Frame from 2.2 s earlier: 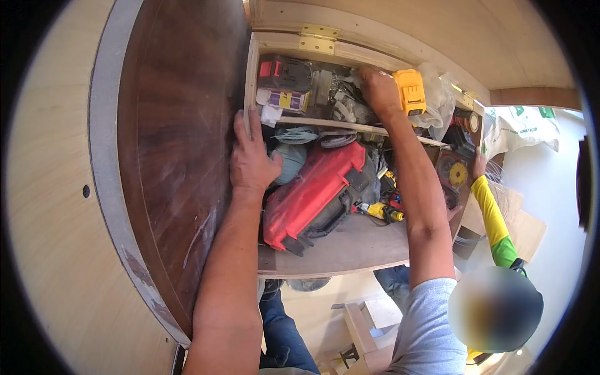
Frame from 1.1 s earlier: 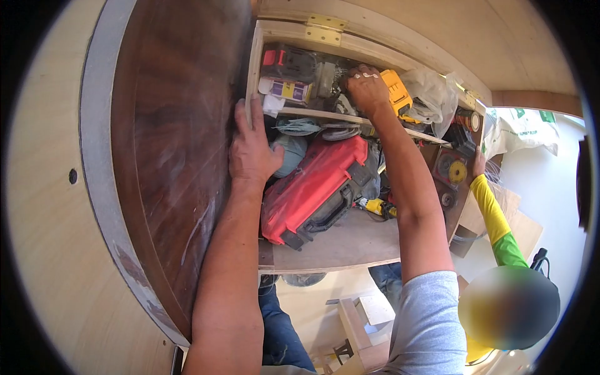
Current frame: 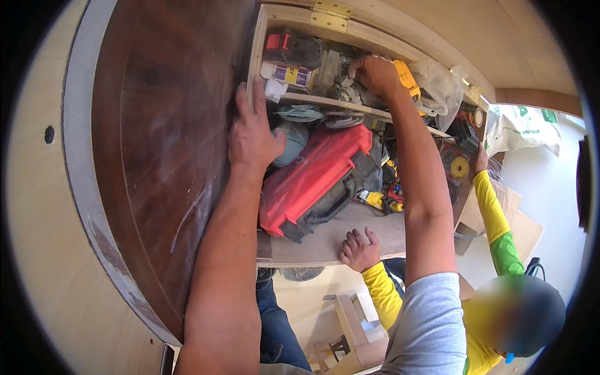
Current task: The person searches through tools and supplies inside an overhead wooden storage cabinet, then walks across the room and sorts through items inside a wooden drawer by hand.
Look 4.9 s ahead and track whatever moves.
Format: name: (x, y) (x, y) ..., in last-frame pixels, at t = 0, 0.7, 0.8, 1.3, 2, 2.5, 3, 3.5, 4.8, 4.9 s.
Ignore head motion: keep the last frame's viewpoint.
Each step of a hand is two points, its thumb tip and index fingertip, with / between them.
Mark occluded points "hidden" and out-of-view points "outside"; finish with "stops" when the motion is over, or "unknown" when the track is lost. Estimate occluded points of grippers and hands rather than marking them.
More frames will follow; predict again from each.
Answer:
clear bag of metal hinges: (351, 87) (352, 83) (351, 82) (358, 77) (352, 90) (356, 84) stops
clear packet of screws: (328, 69) (328, 69) (328, 69) (328, 69) (328, 69) (328, 69) (339, 66) (344, 63) (329, 69) (329, 69)
right hand: (362, 77)/(353, 75) (359, 81)/(348, 74) (359, 81)/(350, 71) (364, 56)/(356, 56) (371, 71)/(367, 64) (354, 93)/(345, 80) (362, 62)/(357, 57) (360, 54)/(357, 56) (373, 80)/(370, 75) (355, 76)/(359, 72)

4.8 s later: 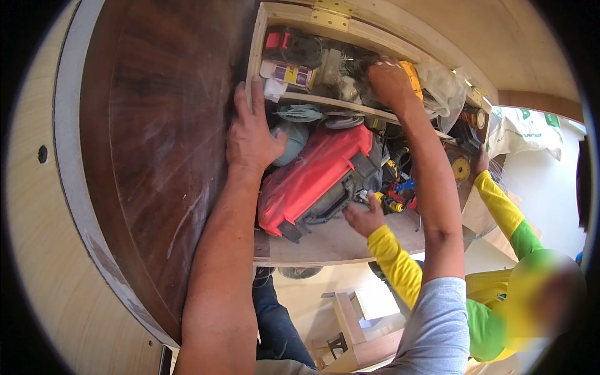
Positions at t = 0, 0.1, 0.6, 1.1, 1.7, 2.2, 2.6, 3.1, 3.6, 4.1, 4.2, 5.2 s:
clear packet of screws: (330, 67) (330, 67) (330, 67) (330, 67) (330, 67) (330, 67) (330, 67) (330, 67) (327, 62) (328, 69) (334, 67) (346, 72)
right hand: (374, 80)/(371, 74) (356, 76)/(360, 71) (330, 67)/(345, 63) (358, 73)/(360, 62) (362, 74)/(361, 58) (386, 85)/(385, 65) (397, 84)/(404, 72) (355, 68)/(362, 63) (329, 69)/(337, 62) (323, 74)/(335, 63) (336, 68)/(347, 58) (358, 88)/(367, 74)

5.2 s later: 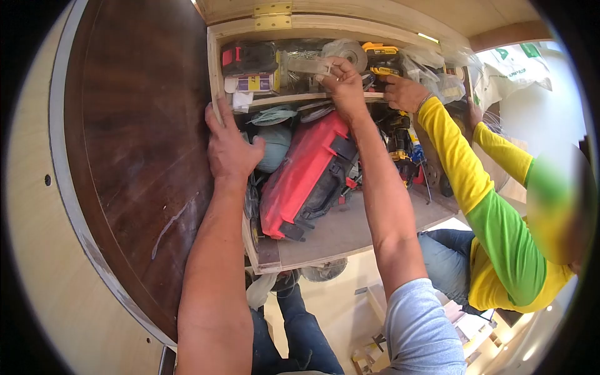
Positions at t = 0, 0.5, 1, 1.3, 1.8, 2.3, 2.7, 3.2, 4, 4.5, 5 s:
left hand: (256, 137)/(218, 94) (258, 136)/(220, 93) (262, 136)/(225, 91) (260, 139)/(223, 94) (258, 132)/(225, 95) (371, 84)/(381, 50) (368, 83)/(369, 44) (357, 78)/(357, 51) (364, 84)/(359, 53) (345, 84)/(338, 60) (402, 82)/(412, 66)
right hand: (318, 76)/(322, 60) (370, 167)/(374, 158) (385, 230)/(385, 239) (383, 227)/(387, 240) (381, 226)/(386, 232) (382, 228)/(383, 236) stops

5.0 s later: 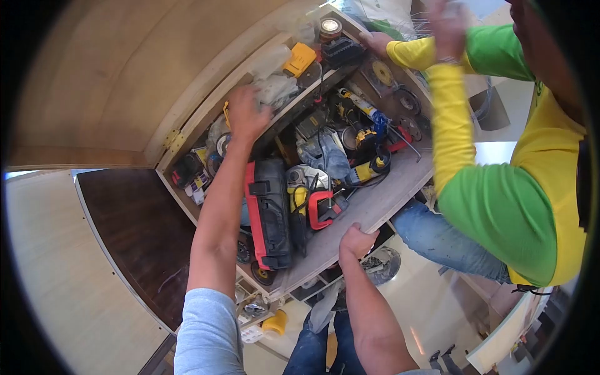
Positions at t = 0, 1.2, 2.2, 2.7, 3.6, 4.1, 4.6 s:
clear plastic bag with yellow items: (276, 91) (251, 103) (207, 124) (206, 144) (207, 152) stops
yellow and black bit case: (228, 112) hidden hidden hidden (272, 99) (249, 107) (225, 120)
left hand: (262, 107)/(256, 88) (231, 97)/(226, 96) (209, 139)/(190, 129) (218, 136)/(204, 122) (260, 101)/(253, 96) (231, 110)/(232, 105) (274, 101)/(270, 94)

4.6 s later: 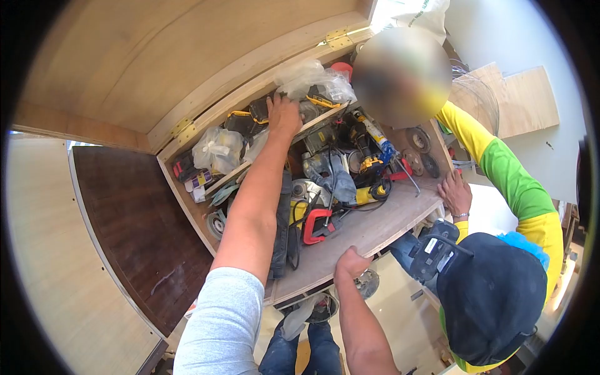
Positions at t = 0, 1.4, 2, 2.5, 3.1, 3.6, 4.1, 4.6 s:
gray grinding disc: (307, 112) (274, 108) (276, 109) (276, 109) hidden hidden hidden hidden
metal drill bit: hidden hidden hidden hidden hidden (300, 113) (274, 104) (279, 115)
left hand: (298, 114)/(295, 105) (264, 118)/(260, 114) (296, 121)/(296, 111) (305, 116)/(304, 114) (294, 122)/(293, 121) (298, 114)/(297, 114) (259, 87)/(264, 89) (267, 103)/(271, 97)

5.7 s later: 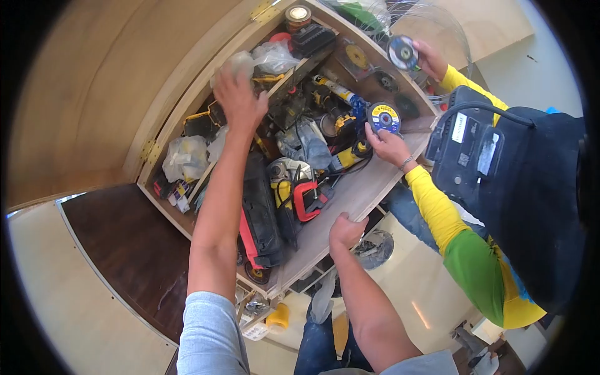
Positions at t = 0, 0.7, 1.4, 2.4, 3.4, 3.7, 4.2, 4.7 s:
crumpled translucent plastic bag: (236, 67) (230, 86) (227, 105) (222, 128) stops
left hand: (266, 89)/(253, 70) (220, 106)/(212, 100) (231, 131)/(222, 131) (297, 268)/(293, 263) (313, 260)/(301, 254) (313, 259)/(301, 255) (314, 274)/(307, 264) (319, 353)/(314, 338)
right hand: (347, 215)/(365, 216) (347, 214)/(366, 217) (347, 214)/(364, 216) (346, 214)/(362, 215) (345, 216)/(360, 213) (351, 242)/(360, 224) (381, 343)/(379, 341) (354, 355)/(356, 348)

